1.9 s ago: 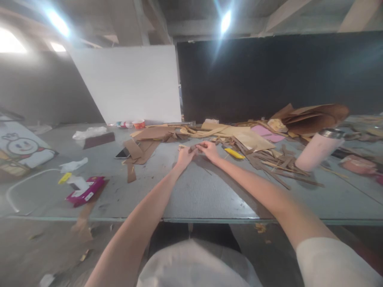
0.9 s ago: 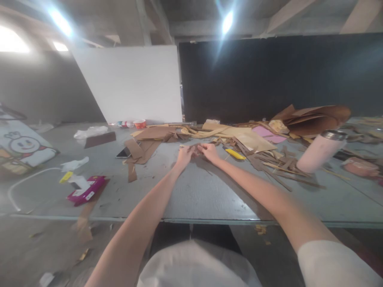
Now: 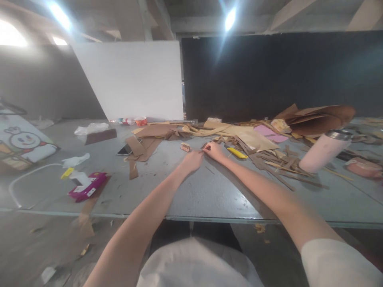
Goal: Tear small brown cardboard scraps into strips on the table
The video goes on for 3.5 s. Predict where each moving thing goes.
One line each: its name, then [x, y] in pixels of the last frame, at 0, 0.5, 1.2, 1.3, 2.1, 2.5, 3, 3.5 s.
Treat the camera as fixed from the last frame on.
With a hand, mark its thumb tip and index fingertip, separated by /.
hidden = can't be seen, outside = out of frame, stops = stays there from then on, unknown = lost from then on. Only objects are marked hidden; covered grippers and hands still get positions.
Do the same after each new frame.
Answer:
right hand: [204, 150]/[205, 151] [208, 151]/[206, 150] [211, 151]/[206, 150] [211, 151]/[206, 150] [209, 155]/[204, 155] stops

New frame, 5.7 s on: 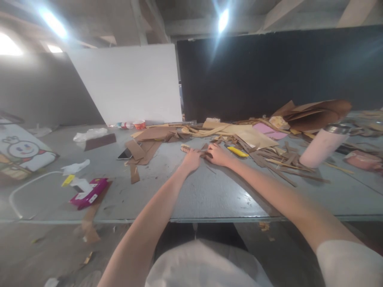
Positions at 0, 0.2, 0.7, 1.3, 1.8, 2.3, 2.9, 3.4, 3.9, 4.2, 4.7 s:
right hand: [205, 156]/[206, 156] [203, 158]/[204, 155] [204, 157]/[205, 157] [206, 155]/[207, 157] [205, 158]/[206, 158] [206, 154]/[207, 157] [206, 152]/[209, 154] [206, 153]/[209, 155] [207, 153]/[213, 158] stops

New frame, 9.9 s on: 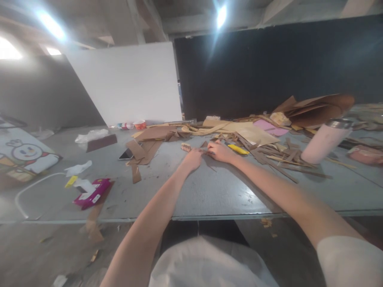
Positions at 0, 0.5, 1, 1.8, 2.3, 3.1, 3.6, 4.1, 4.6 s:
right hand: [207, 154]/[208, 156] [205, 151]/[209, 153] [206, 151]/[210, 153] [208, 151]/[209, 152] [208, 153]/[217, 158] [211, 153]/[221, 155] [205, 153]/[214, 160] [208, 148]/[209, 152] [210, 149]/[212, 153]

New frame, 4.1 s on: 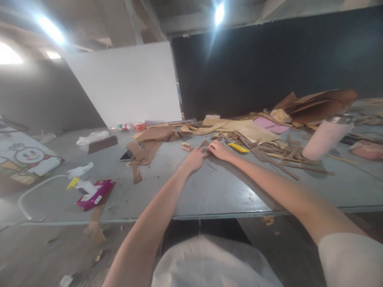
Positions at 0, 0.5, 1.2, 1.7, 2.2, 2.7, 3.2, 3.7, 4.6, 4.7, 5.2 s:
left hand: [201, 157]/[211, 155] [202, 157]/[209, 156] [202, 157]/[209, 155] [202, 156]/[207, 157] [203, 156]/[207, 156] [202, 156]/[208, 155] [202, 156]/[209, 154] [202, 156]/[208, 154] [202, 156]/[209, 154] [201, 156]/[208, 154] [198, 153]/[203, 146]
right hand: [208, 147]/[209, 151] [210, 148]/[212, 152] [210, 148]/[213, 154] [208, 147]/[210, 151] [206, 150]/[209, 150] [209, 151]/[208, 150] [210, 152]/[211, 154] [210, 151]/[211, 152] [211, 155]/[214, 158] [210, 154]/[213, 157] [208, 148]/[208, 151]

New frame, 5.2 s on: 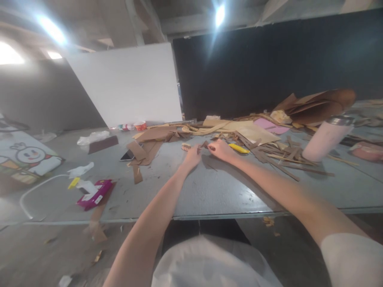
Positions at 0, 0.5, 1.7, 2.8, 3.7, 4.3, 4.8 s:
left hand: [198, 153]/[203, 147] [202, 148]/[202, 151] [203, 148]/[203, 150] [203, 149]/[203, 151] [205, 149]/[203, 151] [206, 150]/[204, 153] [203, 149]/[202, 151]
right hand: [209, 149]/[209, 152] [206, 148]/[205, 152] [204, 149]/[207, 154] [203, 148]/[207, 154] [203, 147]/[208, 154] [203, 147]/[209, 152] [201, 149]/[209, 154]

